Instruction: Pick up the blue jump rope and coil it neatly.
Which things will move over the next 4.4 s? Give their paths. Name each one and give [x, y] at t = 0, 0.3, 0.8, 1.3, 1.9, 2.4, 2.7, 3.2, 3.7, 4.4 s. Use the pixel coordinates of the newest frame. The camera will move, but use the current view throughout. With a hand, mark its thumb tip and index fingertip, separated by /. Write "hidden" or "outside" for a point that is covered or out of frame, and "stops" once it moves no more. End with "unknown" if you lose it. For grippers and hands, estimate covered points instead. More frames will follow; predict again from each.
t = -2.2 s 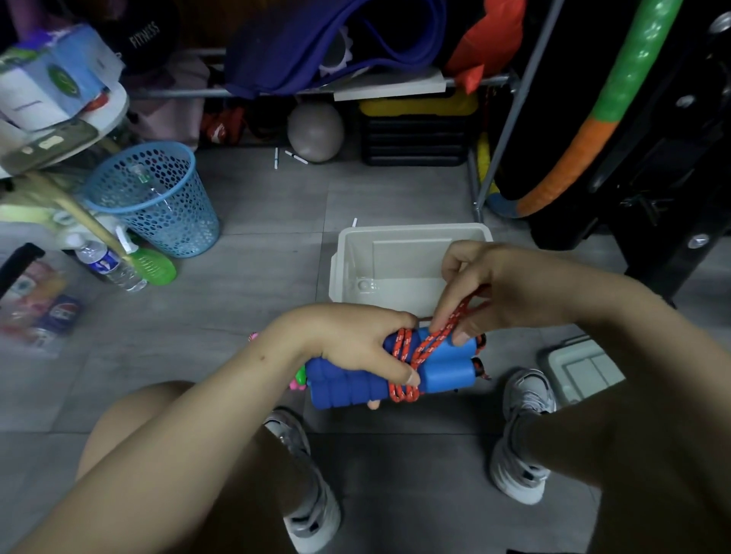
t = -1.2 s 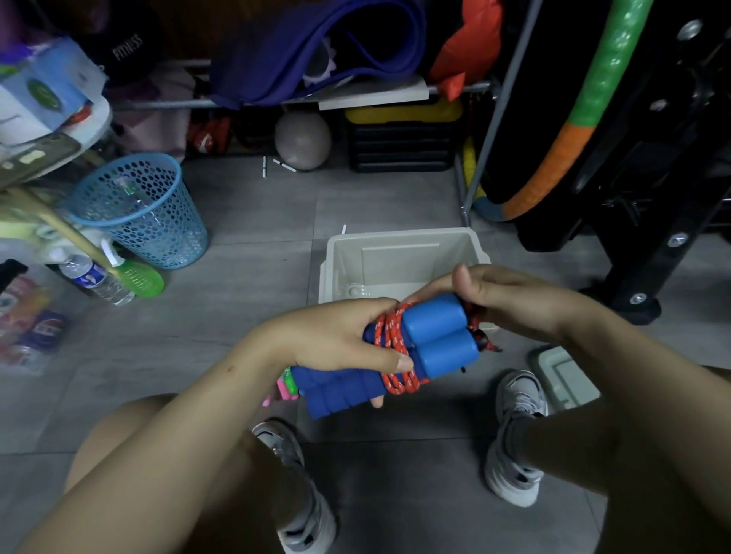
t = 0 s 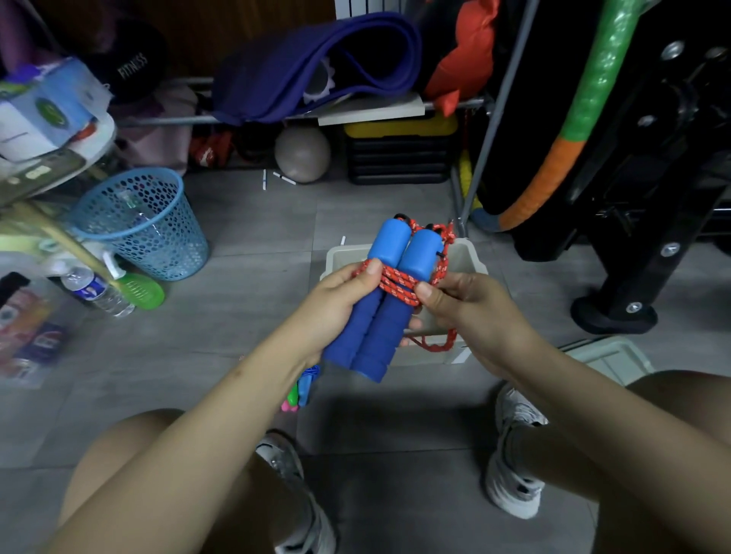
blue-handled jump rope with red cord: [394, 291] [395, 292] [387, 279] [379, 272] [380, 264] [396, 339] [403, 378] [380, 339] [379, 298] [377, 269]
left hand: [383, 265]/[403, 277] [380, 250]/[396, 275] [408, 302]/[398, 263] [392, 293]/[390, 269] [390, 287]/[379, 260] [393, 371]/[405, 340] [390, 409]/[406, 375] [367, 377]/[406, 324] [378, 329]/[402, 272] [389, 293]/[390, 280]
right hand: [408, 279]/[402, 295] [412, 281]/[404, 292] [412, 272]/[419, 301] [409, 294]/[405, 288] [419, 274]/[430, 304] [395, 308]/[416, 299] [407, 342]/[416, 321] [471, 264]/[396, 302] [466, 267]/[398, 271] [408, 274]/[405, 314]

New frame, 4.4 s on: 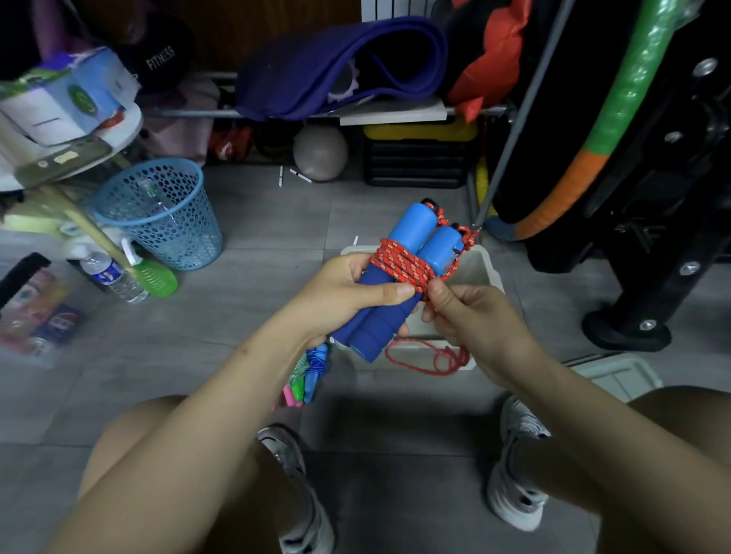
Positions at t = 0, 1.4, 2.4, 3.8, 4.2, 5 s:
blue-handled jump rope with red cord: [400, 270] [420, 333] [425, 375] [403, 271] [398, 268] [457, 384]
left hand: [410, 294]/[411, 282] [430, 358]/[433, 323] [408, 404]/[413, 361] [409, 292]/[404, 277] [402, 281]/[394, 280] [439, 413]/[427, 378]
right hand: [431, 277]/[424, 316] [408, 305]/[407, 305] [411, 345]/[414, 333] [427, 280]/[428, 302] [413, 292]/[421, 322] [415, 359]/[437, 316]

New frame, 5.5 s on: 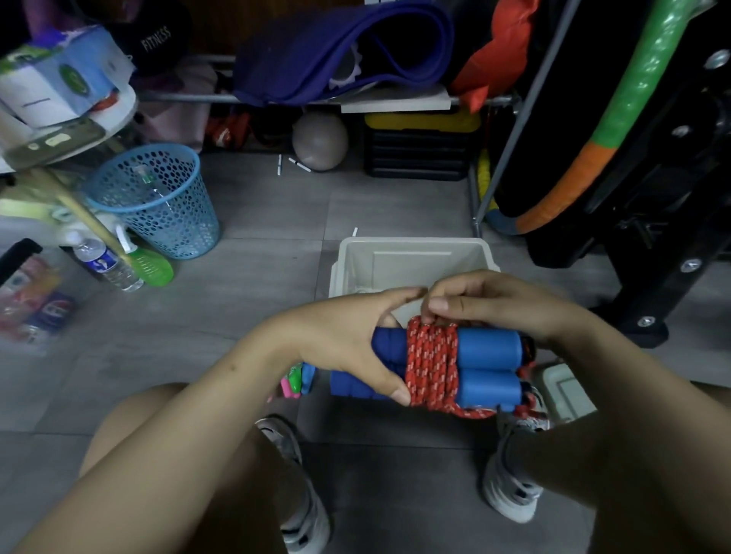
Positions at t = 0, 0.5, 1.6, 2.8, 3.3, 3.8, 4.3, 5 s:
blue-handled jump rope with red cord: [431, 366] [400, 320] [408, 257] [454, 361] [455, 371] [437, 337] [447, 320] [426, 251]
left hand: [405, 398]/[437, 305] [387, 352]/[412, 293] [425, 300]/[402, 276] [441, 387]/[445, 356] [443, 403]/[445, 363] [421, 367]/[411, 309] [415, 279]/[438, 296] [433, 292]/[424, 256]
right hand: [424, 302]/[423, 324] [501, 302]/[430, 313] [415, 284]/[419, 304] [419, 318]/[424, 315] [419, 324]/[424, 318] [416, 314]/[435, 310] [432, 293]/[454, 289] [441, 269]/[455, 253]

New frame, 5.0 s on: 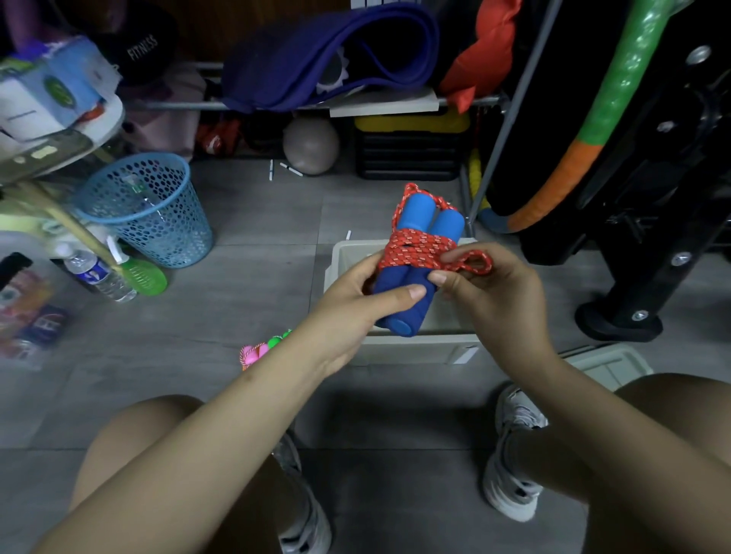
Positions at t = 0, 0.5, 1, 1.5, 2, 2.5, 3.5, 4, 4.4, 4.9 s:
blue-handled jump rope with red cord: [415, 255] [406, 251] [411, 252] [415, 258] [411, 262] [418, 267] [402, 282] [364, 300] [320, 328] [307, 389]
left hand: [423, 296]/[414, 259] [385, 242]/[384, 253] [396, 252]/[393, 250] [409, 285]/[407, 266] [409, 283]/[395, 282] [402, 275]/[396, 271] [389, 261]/[381, 243] [353, 295]/[356, 285] [315, 323]/[318, 311] [268, 368]/[283, 372]
right hand: [430, 272]/[443, 257] [428, 276]/[437, 263] [417, 272]/[422, 269] [411, 278]/[432, 256] [410, 277]/[418, 268] [417, 265]/[425, 267] [406, 285]/[419, 281] [371, 280]/[356, 280] [324, 311]/[317, 316] [308, 386]/[310, 383]

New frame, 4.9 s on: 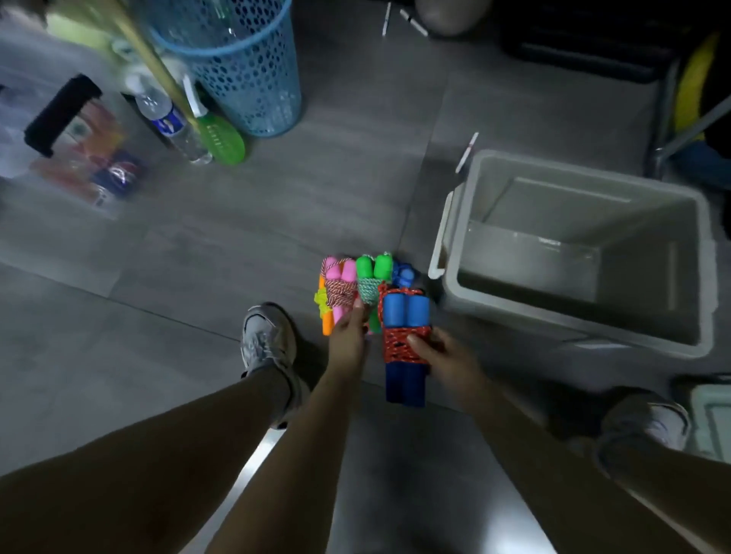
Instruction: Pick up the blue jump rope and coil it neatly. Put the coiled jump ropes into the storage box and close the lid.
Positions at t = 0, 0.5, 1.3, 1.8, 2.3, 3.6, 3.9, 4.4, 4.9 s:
blue-handled jump rope with red cord: [405, 343] [405, 342] [480, 297] [575, 250] [506, 275] [510, 265] stops
green jump rope: [371, 288] [373, 286] [432, 241] [538, 221] [482, 250] stops
all-blue jump rope: [403, 275] [403, 275] [403, 275] [403, 275] [403, 275] [403, 275] [394, 288] [404, 301] [419, 324]
pink jump rope with bright pink cord: hidden hidden hidden [369, 291] [369, 291] [369, 291] [365, 296] [371, 294] [385, 317]
left hand: [361, 302]/[375, 309] [382, 302]/[374, 300] [427, 250]/[406, 259] [527, 235]/[510, 241] [477, 254]/[457, 246] [367, 299]/[369, 287] [363, 312]/[362, 311] [378, 309]/[378, 309] [391, 329]/[398, 332]
right hand: [408, 339]/[406, 333] [408, 334]/[405, 330] [499, 294]/[488, 275] [592, 240]/[576, 243] [513, 272]/[514, 271] [400, 315]/[406, 302] [391, 304]/[400, 301] [394, 315]/[395, 316] [427, 339]/[431, 336]

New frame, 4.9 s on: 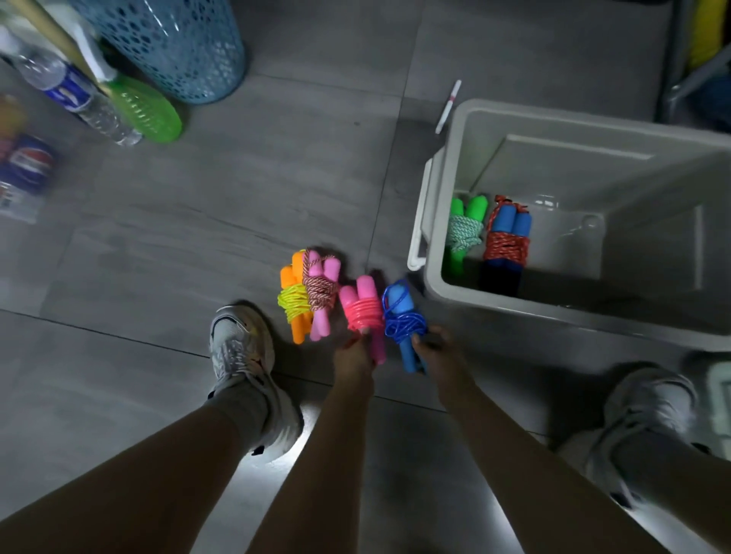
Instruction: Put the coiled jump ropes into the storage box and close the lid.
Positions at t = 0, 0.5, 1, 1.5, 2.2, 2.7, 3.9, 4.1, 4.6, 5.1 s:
all-blue jump rope: [403, 323] [458, 356] [693, 279] [637, 247] [584, 256] [582, 256] [582, 256] [582, 256] [582, 256] hidden
pink jump rope with bright pink cord: [363, 314] [395, 337] [567, 245] [565, 236] [555, 243] [540, 245] stops
pink jump rope with striped cord: [321, 292] [321, 292] [321, 292] [321, 292] [321, 292] [321, 292] [353, 290] [350, 293] [429, 296] [672, 238]
orange jump rope with yellow cord: [295, 299] [295, 299] [295, 299] [295, 299] [295, 299] [295, 299] [295, 293] [299, 292] [333, 281] [566, 215]
left hand: [371, 330]/[379, 333] [441, 392]/[411, 344] [618, 258]/[619, 260] [587, 242]/[583, 243] [572, 231]/[571, 255] [537, 238]/[537, 232] [305, 282]/[286, 291] [309, 288]/[295, 292] [353, 277]/[319, 269] [599, 202]/[545, 208]
right hand: [414, 339]/[418, 334] [480, 385]/[485, 345] outside/[712, 252] [638, 241]/[654, 234] [593, 256]/[597, 255] [574, 253]/[568, 230] [340, 289]/[349, 287] [333, 291]/[347, 288] [411, 294]/[423, 279] [656, 225]/[659, 228]

